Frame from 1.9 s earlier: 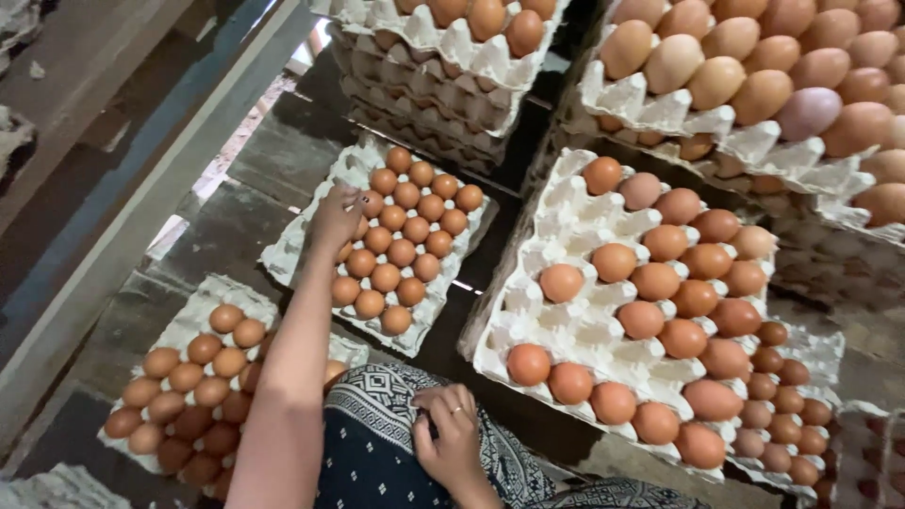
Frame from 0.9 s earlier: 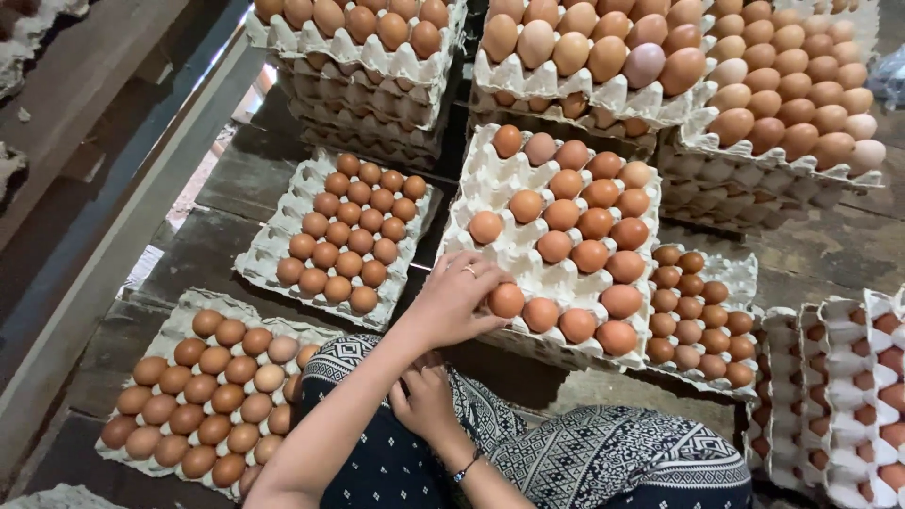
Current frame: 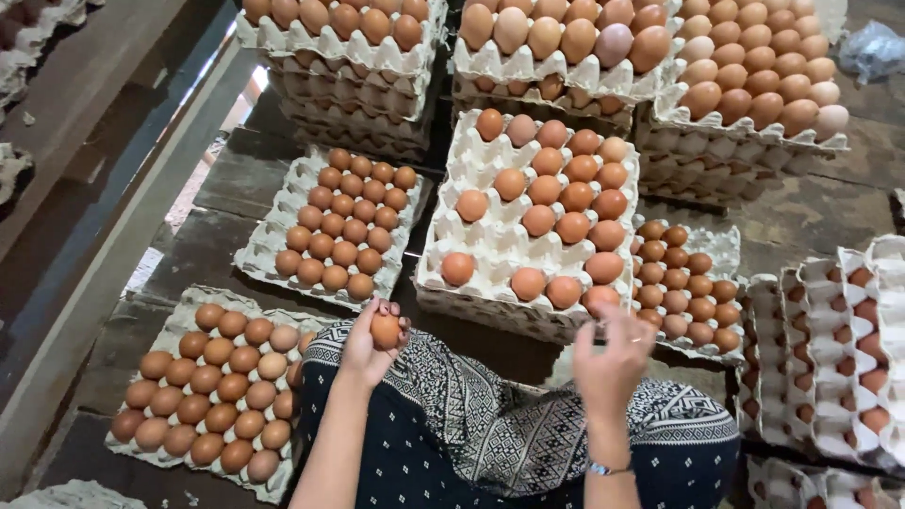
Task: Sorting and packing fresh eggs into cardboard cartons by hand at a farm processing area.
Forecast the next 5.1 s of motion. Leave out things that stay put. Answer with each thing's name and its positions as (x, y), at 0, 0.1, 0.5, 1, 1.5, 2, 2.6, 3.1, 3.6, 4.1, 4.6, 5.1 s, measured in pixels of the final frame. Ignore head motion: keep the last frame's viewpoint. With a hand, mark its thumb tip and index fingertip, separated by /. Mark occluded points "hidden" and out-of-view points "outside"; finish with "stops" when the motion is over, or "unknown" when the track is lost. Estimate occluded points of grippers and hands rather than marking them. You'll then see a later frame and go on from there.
brown egg: (385, 331) (388, 325) (388, 322) (377, 320) (379, 320) (385, 321) (387, 324) (381, 323) (363, 321) (343, 326) (323, 342) (339, 320)
brown egg: (601, 300) (597, 300) (612, 299) (646, 340) (616, 325) hidden hidden (651, 183) (711, 275) (712, 266) (714, 258) (695, 260)
pale brown egg: (612, 148) (612, 148) (612, 148) (612, 148) (612, 148) (612, 148) (603, 151) (624, 149) (693, 243) (689, 230) stops
left hand: (375, 295)/(382, 313) (378, 292)/(385, 307) (381, 292)/(388, 301) (370, 293)/(378, 300) (372, 293)/(379, 300) (377, 292)/(384, 300) (382, 299)/(390, 301) (377, 298)/(385, 301) (359, 297)/(369, 296) (338, 300)/(351, 300) (320, 313)/(335, 313) (336, 293)/(352, 290)
right hand: (590, 322)/(591, 307) (601, 309)/(617, 292) (618, 302)/(629, 285) (655, 348)/(655, 319) (597, 306)/(614, 311) (643, 224)/(639, 211) (614, 161)/(624, 157) (639, 169)/(631, 138) (707, 251)/(699, 241) (681, 243)/(693, 231) (711, 238)/(710, 233) (691, 271)/(697, 251)

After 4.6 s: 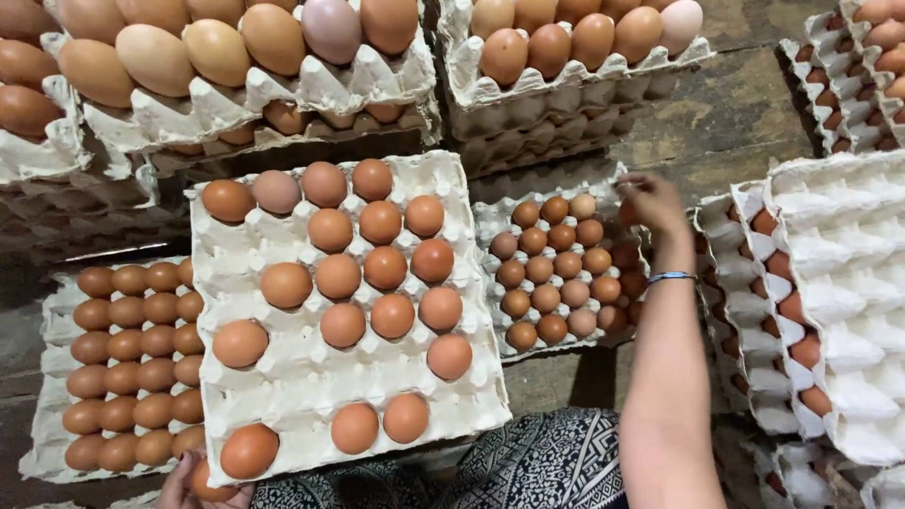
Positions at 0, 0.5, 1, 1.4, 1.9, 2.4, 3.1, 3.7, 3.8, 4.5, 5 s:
brown egg: (212, 481) (206, 468) (211, 467) (216, 465) (215, 466) (217, 465) (215, 454) (212, 488) (212, 495) outside outside
brown egg: (631, 212) (611, 218) (611, 217) (615, 215) (611, 220) (612, 232) (614, 255) (614, 255) (614, 255) hidden hidden
brown egg: (249, 451) (249, 451) (249, 451) (249, 451) (249, 451) (249, 451) (249, 451) (234, 445) (196, 481) outside outside
left hand: (187, 459)/(214, 439) (181, 446)/(207, 427) (185, 445)/(206, 433) (187, 445)/(209, 438) (186, 445)/(212, 436) (189, 444)/(211, 438) (195, 471)/(193, 435) outside/(198, 451) outside/(195, 460) outside outside
right hand: (621, 189)/(619, 181) (610, 234)/(612, 205) (610, 228)/(613, 209) (612, 228)/(619, 205) (610, 231)/(619, 214) (605, 231)/(602, 201) (504, 300)/(491, 289) (278, 440)/(230, 407) (244, 463)/(205, 434) outside outside

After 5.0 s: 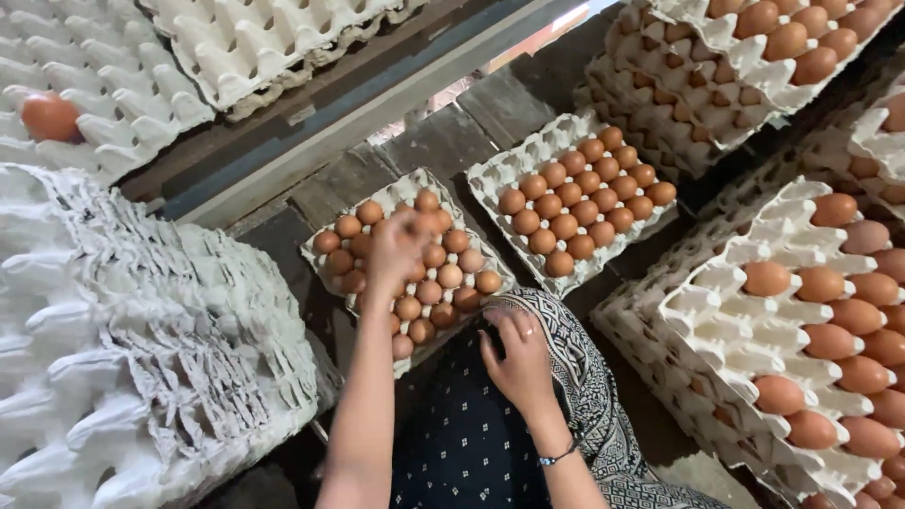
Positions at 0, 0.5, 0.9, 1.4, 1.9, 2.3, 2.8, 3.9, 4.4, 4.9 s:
brown egg: (444, 276) (411, 218) (391, 183) (390, 201) (394, 199) (390, 203) (390, 203) (390, 203) (390, 203) hidden
brown egg: (421, 223) (408, 189) (414, 186) (414, 186) (414, 186) (414, 186) (414, 186) (414, 186) (414, 186) hidden
cardboard egg tray: (50, 353) (50, 353) (50, 353) (50, 353) (50, 353) (50, 353) (59, 331) (275, 152) (595, 258) (409, 251)
left hand: (432, 224)/(427, 218) (409, 198)/(408, 192) (400, 194)/(397, 179) (373, 190)/(368, 170) (398, 194)/(393, 195) (379, 304)/(384, 298) (206, 487)/(156, 453) outside (491, 460)/(478, 433) (355, 309)/(328, 293)
right hand: (484, 330)/(483, 315) (486, 335)/(485, 320) (490, 331)/(489, 317) (489, 331)/(487, 318) (490, 326)/(487, 316) (480, 320)/(483, 306) (404, 366)/(395, 340) (362, 442)/(364, 427) (611, 347)/(602, 334) (433, 363)/(444, 321)

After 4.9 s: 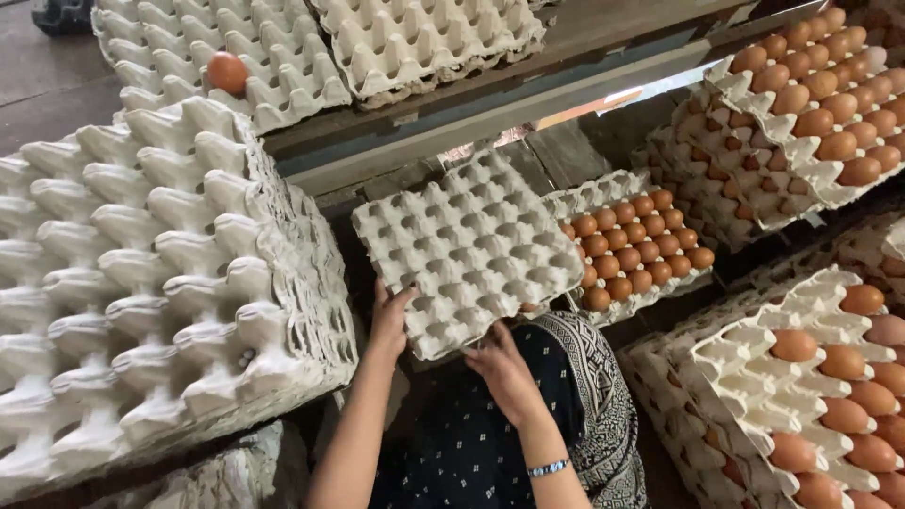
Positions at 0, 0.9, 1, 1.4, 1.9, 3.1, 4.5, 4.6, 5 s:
brown egg: (792, 452) (792, 452) (792, 452) (792, 452) (792, 452) (774, 483) (609, 394) (591, 382) (462, 324)
brown egg: (817, 492) (817, 492) (817, 492) (817, 492) (817, 492) outside (695, 504) (686, 487) (564, 382)
cardboard egg tray: (467, 252) (453, 258) (453, 259) (444, 264) (426, 267) (443, 256) stops
left hand: (417, 285)/(392, 267) (499, 280)/(463, 233) (519, 280)/(488, 233) (512, 294)/(488, 256) (515, 294)/(486, 242) (784, 461)/(799, 460) (618, 361)/(630, 373) (589, 351)/(611, 358) (472, 328)/(462, 310)
right hand: (484, 347)/(495, 316) (469, 383)/(459, 358) (464, 390)/(458, 362) (507, 415)/(510, 385) (614, 465)/(625, 432) outside (735, 492)/(707, 485) (735, 471)/(693, 466) (581, 384)/(573, 357)

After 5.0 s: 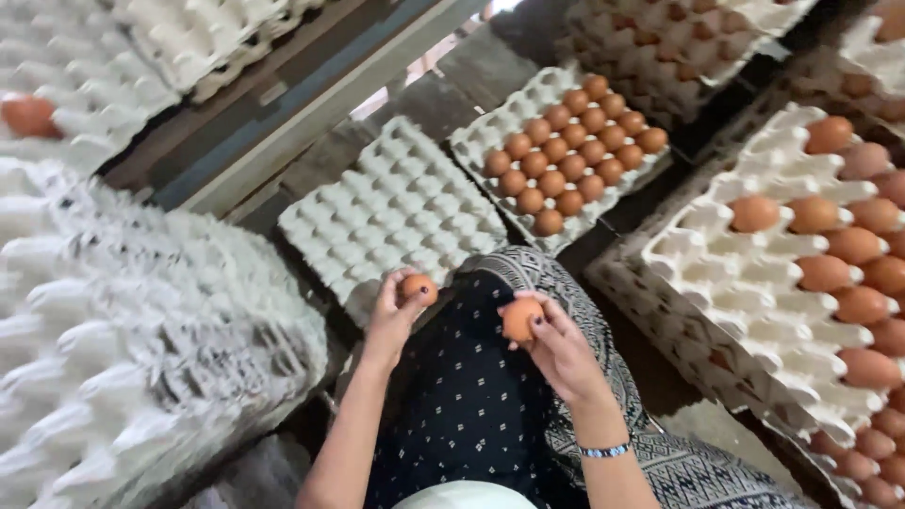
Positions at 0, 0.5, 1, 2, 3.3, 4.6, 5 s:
brown egg: (417, 290) (370, 303) (368, 302) (369, 315) stops
brown egg: (522, 318) (467, 215) (466, 214) (476, 228) stops
brown egg: (863, 361) (863, 361) (863, 361) (863, 361) (904, 460) (849, 439) (596, 314)
brown egg: (893, 333) (893, 333) (893, 333) (893, 333) (893, 333) (852, 391) (577, 275)
brown egg: (818, 273) (818, 273) (818, 273) (818, 273) (818, 273) (781, 285) (483, 275)
left hand: (426, 292)/(414, 276) (380, 310)/(362, 289) (378, 313)/(362, 290) (599, 308)/(579, 297) (601, 320)/(593, 311) (775, 316)/(790, 267) (475, 261)/(489, 254)
right hand: (534, 317)/(523, 292) (465, 230)/(465, 208) (467, 209)/(471, 206) (608, 401)/(620, 367) outside (881, 421)/(847, 362) (592, 280)/(584, 262)

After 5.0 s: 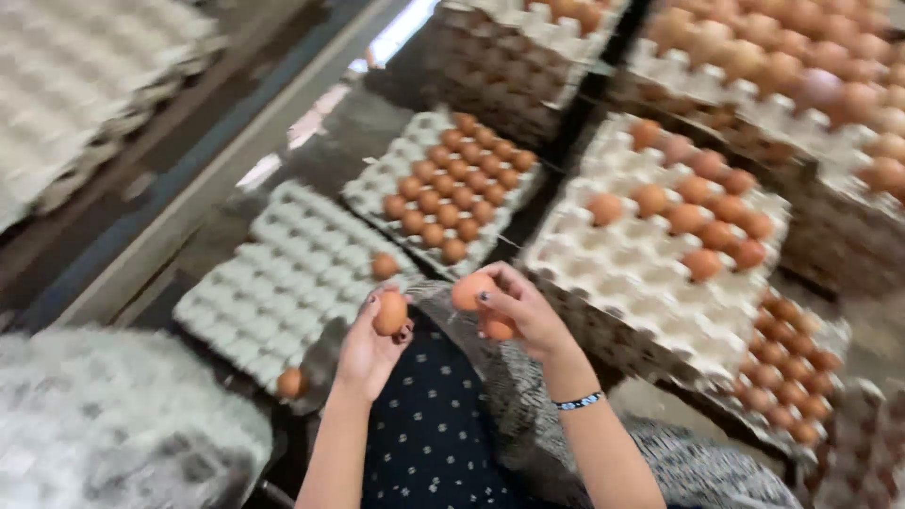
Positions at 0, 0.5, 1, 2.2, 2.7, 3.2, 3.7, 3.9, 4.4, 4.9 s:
brown egg: (498, 325) hidden hidden (335, 262) (349, 275) stops
brown egg: (472, 293) (321, 284) (328, 293) stops
brown egg: (390, 311) (249, 339) (315, 316) (349, 310) stops
brown egg: (717, 235) (717, 235) (717, 235) (717, 235) (717, 235) (717, 235) (715, 243) (720, 243) (744, 299) (670, 320)
left hand: (379, 300)/(393, 290) (261, 338)/(238, 330) (329, 320)/(306, 300) (322, 309)/(296, 290) (427, 309)/(411, 279) (508, 334)/(495, 318) (510, 333)/(499, 317) (510, 334)/(499, 318) (511, 333)/(500, 318) (521, 336)/(533, 319)
right hand: (485, 295)/(479, 277) (330, 309)/(324, 286) (336, 273)/(345, 266) (349, 272)/(340, 245) (512, 374)/(514, 332) (622, 340)/(616, 334) (698, 252)/(724, 245) (708, 247)/(730, 242) (756, 324)/(758, 270) (704, 292)/(675, 302)

